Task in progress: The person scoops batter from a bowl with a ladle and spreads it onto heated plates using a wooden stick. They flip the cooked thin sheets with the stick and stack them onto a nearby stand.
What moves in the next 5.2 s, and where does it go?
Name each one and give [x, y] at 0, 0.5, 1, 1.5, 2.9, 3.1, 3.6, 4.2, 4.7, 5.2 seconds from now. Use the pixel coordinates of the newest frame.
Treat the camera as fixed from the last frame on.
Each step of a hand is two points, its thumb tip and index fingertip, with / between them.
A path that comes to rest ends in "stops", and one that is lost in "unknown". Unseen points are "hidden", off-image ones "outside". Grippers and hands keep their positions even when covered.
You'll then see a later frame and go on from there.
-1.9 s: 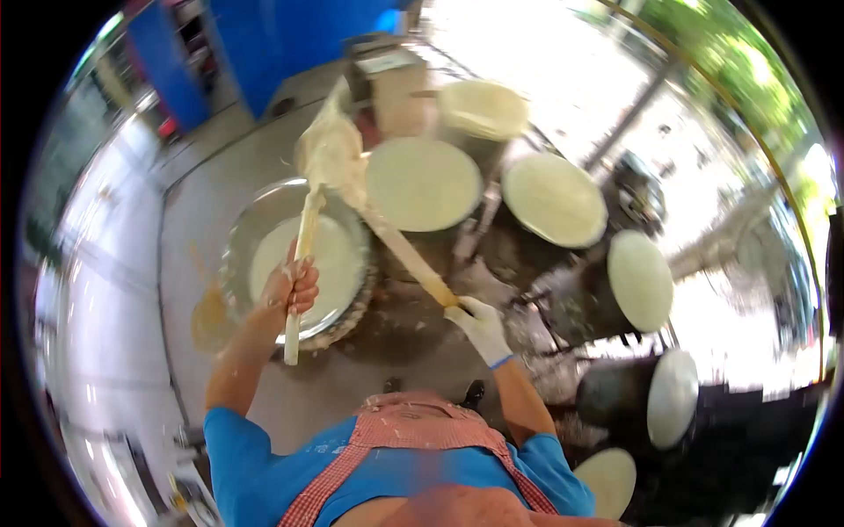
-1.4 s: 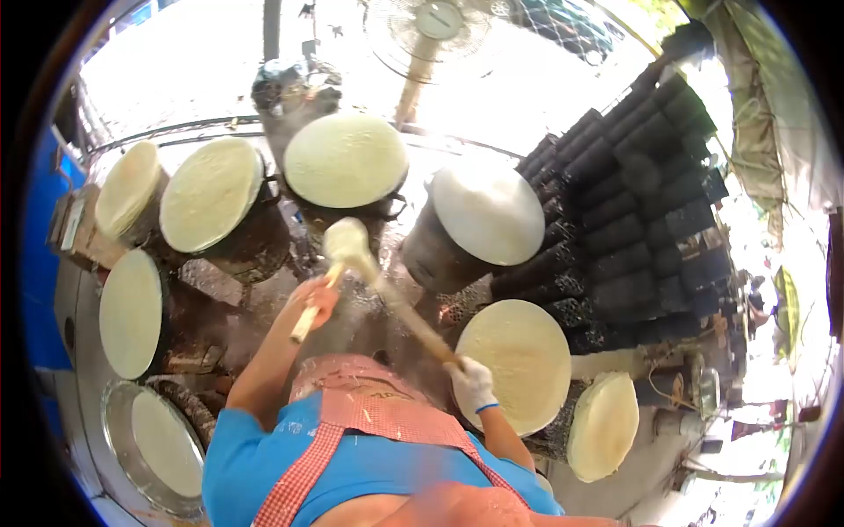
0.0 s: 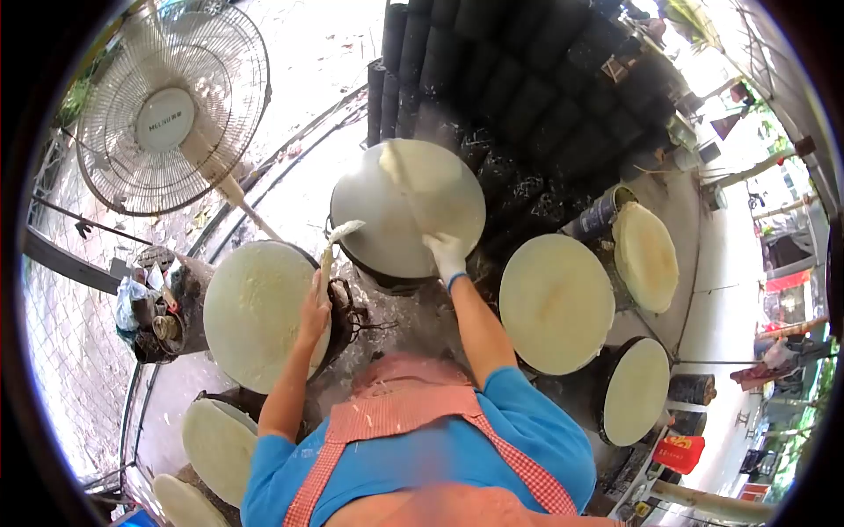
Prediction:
metal ladle with wooden handle: [326, 261] [319, 275] [339, 321] [343, 345] [306, 405] [303, 423] [314, 420] [332, 387] [322, 391] [314, 374]
long flat wooden stick: [413, 200] [445, 202] [418, 191] [419, 214] [373, 288] [438, 296] [421, 269] [474, 235] [473, 232] [470, 202]
left hand: [326, 304]/[317, 270] [319, 308]/[306, 277] [359, 358]/[337, 336] [367, 380]/[349, 357] [316, 443]/[308, 415] [309, 465]/[305, 433] [321, 456]/[320, 469] [333, 422]/[327, 436] [321, 418]/[318, 434] [310, 391]/[309, 411]
right hand: [432, 236]/[434, 232] [471, 229]/[467, 225] [459, 212]/[455, 213] [470, 221]/[462, 220] [400, 329]/[405, 318] [449, 335]/[455, 328] [431, 303]/[435, 303] [476, 278]/[478, 274] [485, 252]/[476, 253] [483, 240]/[484, 237]

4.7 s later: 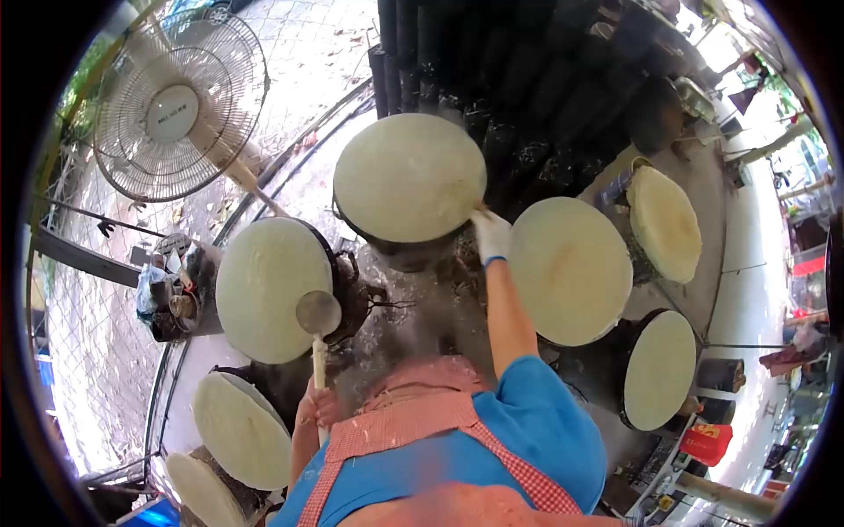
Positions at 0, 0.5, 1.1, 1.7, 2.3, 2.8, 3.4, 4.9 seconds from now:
metal ladle with wooden handle: [319, 356] [309, 337] [362, 224] [356, 315] [388, 499] outside outside outside
long flat wooden stick: [464, 188] [466, 164] [468, 223] [398, 251] [290, 374] [192, 371] [162, 518] outside
thin round cooked sheet: [241, 430] [241, 430] [241, 430] [241, 430] [241, 430] [246, 427] [224, 497] [206, 494]
left hand: [317, 384]/[313, 400] [306, 355]/[303, 373] [375, 236]/[369, 230] [358, 316]/[356, 327] [396, 498]/[404, 504] outside outside outside
right hand: [477, 208]/[469, 210] [481, 201]/[484, 199] [482, 262]/[488, 260] [452, 308]/[460, 289] [329, 394]/[338, 385] [232, 385]/[239, 371] [202, 508]/[198, 495] outside

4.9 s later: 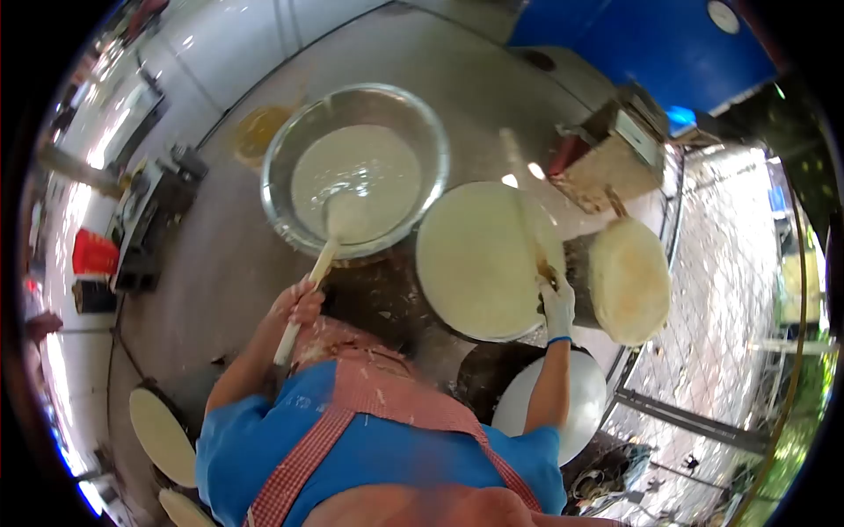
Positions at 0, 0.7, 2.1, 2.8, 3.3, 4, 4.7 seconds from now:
metal ladle with wooden handle: [323, 263] [301, 209] [302, 249] [564, 431] [618, 398] [509, 360] [480, 368]
long flat wooden stick: [530, 217] [330, 207] [348, 329] [537, 490] [555, 469] [554, 459] [570, 442]
left hand: [309, 278]/[320, 276] [309, 208]/[308, 215] [295, 248]/[284, 253] [550, 437]/[568, 420] [595, 401]/[620, 395] [475, 357]/[508, 353] [451, 387]/[469, 363]
right hand: [540, 280]/[544, 273] [346, 232]/[363, 240] [345, 387]/[353, 388] [488, 507]/[499, 508] [517, 481]/[517, 480] [522, 466]/[525, 462] [541, 471]/[540, 465]

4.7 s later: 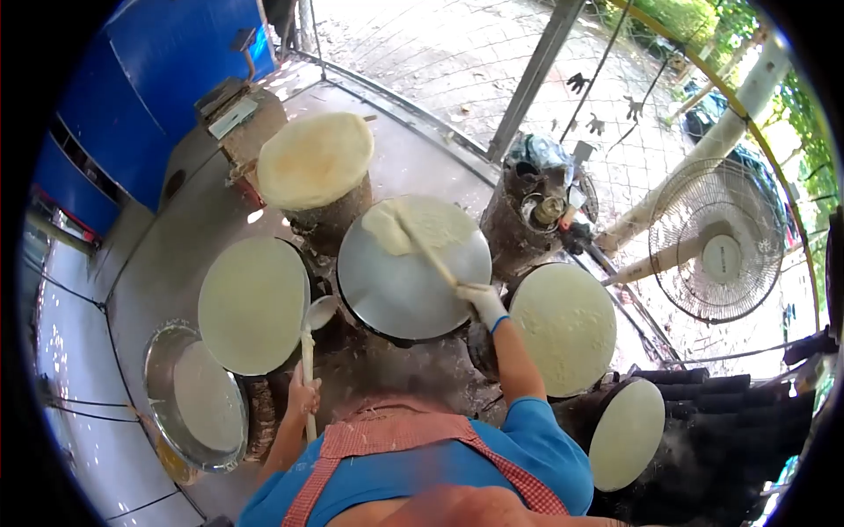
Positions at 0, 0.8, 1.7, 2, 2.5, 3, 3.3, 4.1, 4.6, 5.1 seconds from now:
metal ladle with wooden handle: [307, 349] [315, 396] [305, 423] [293, 420] [256, 440] [264, 444] [282, 439] [321, 421] [293, 408] [297, 375]
long flat wooden stick: [430, 253] [399, 251] [381, 276] [482, 342] [418, 369] [408, 335] [452, 322] [476, 255] [434, 317] [438, 289]
left hand: [316, 381]/[304, 358] [327, 426]/[312, 405] [319, 447]/[303, 433] [299, 449]/[290, 427] [257, 469]/[257, 443] [265, 475]/[273, 454] [277, 464]/[283, 458] [312, 439]/[313, 452] [287, 432]/[296, 428] [290, 389]/[303, 379]
right hand: [460, 291]/[458, 288] [451, 270]/[446, 267] [442, 270]/[445, 274] [539, 388]/[535, 378] [418, 412]/[427, 407] [406, 372]/[415, 367] [451, 366]/[458, 362] [488, 292]/[489, 288] [437, 352]/[441, 344] [470, 335]/[475, 332]

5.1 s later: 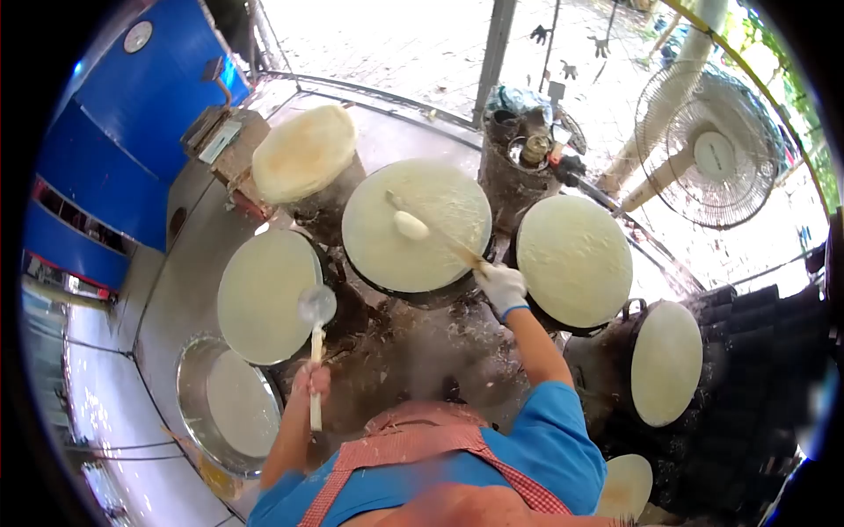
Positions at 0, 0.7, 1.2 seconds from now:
metal ladle with wooden handle: [316, 345] [352, 295] [388, 363]
long flat wooden stick: [439, 233] [422, 279] [503, 374]
left hand: [312, 361]/[323, 348] [360, 307]/[354, 317] [369, 382]/[361, 390]
right hand: [480, 272]/[485, 269] [456, 342]/[463, 335] [486, 447]/[499, 439]

